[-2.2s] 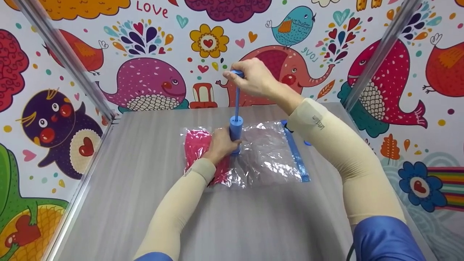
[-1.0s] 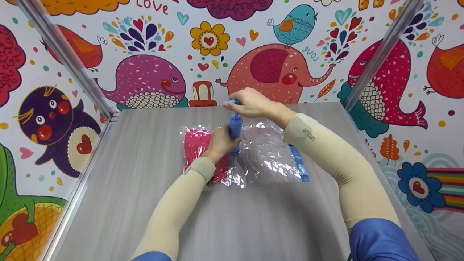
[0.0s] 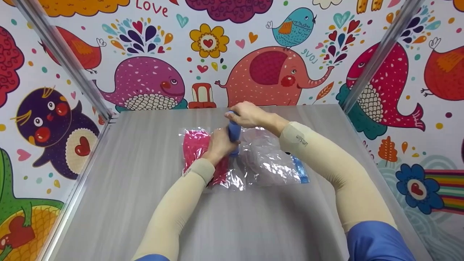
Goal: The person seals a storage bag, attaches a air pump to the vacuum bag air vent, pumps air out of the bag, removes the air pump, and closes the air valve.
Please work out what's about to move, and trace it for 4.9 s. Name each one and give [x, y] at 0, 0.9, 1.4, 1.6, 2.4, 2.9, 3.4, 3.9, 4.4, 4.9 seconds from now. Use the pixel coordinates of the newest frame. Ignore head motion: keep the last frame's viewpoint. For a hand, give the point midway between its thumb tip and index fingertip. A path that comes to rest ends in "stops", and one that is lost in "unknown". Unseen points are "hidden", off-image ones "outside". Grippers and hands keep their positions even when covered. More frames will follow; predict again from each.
right hand: [230, 122] [231, 105] [232, 101] [233, 101] [230, 120] stops

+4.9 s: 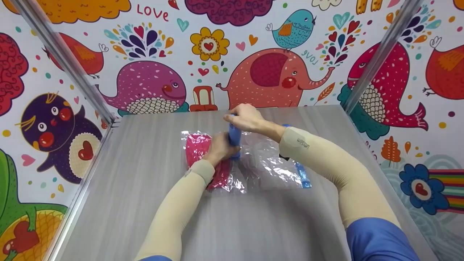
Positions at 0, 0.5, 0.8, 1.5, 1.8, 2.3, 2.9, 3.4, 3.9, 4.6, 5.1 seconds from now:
left hand: [236, 146] [236, 146] [236, 146] [235, 146] [236, 147] [235, 149] [223, 159] stops
right hand: [229, 123] [229, 122] [228, 124] [230, 128] [230, 132] stops

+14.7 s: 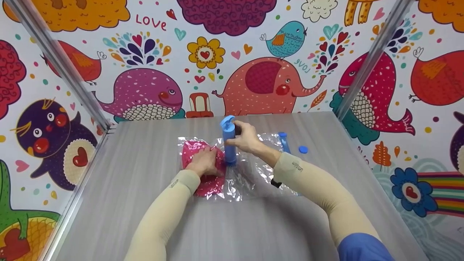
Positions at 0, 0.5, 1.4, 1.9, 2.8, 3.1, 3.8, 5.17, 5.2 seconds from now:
blue hand air pump: [229, 140] [234, 135] [252, 128] [266, 123] [293, 118] [303, 117] [319, 124] [328, 129] [328, 129]
right hand: [227, 139] [233, 131] [250, 124] [264, 121] [293, 114] [303, 113] [321, 118] [330, 125] [330, 126]

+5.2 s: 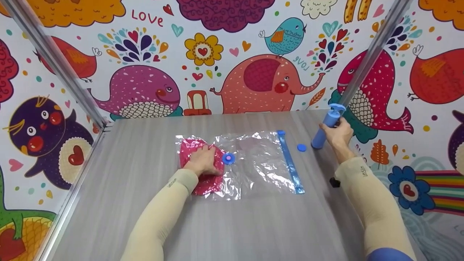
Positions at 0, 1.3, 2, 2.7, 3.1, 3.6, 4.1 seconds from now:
right hand: [328, 124] [319, 149] [302, 153] [300, 150] [302, 153] [301, 154] [297, 152]

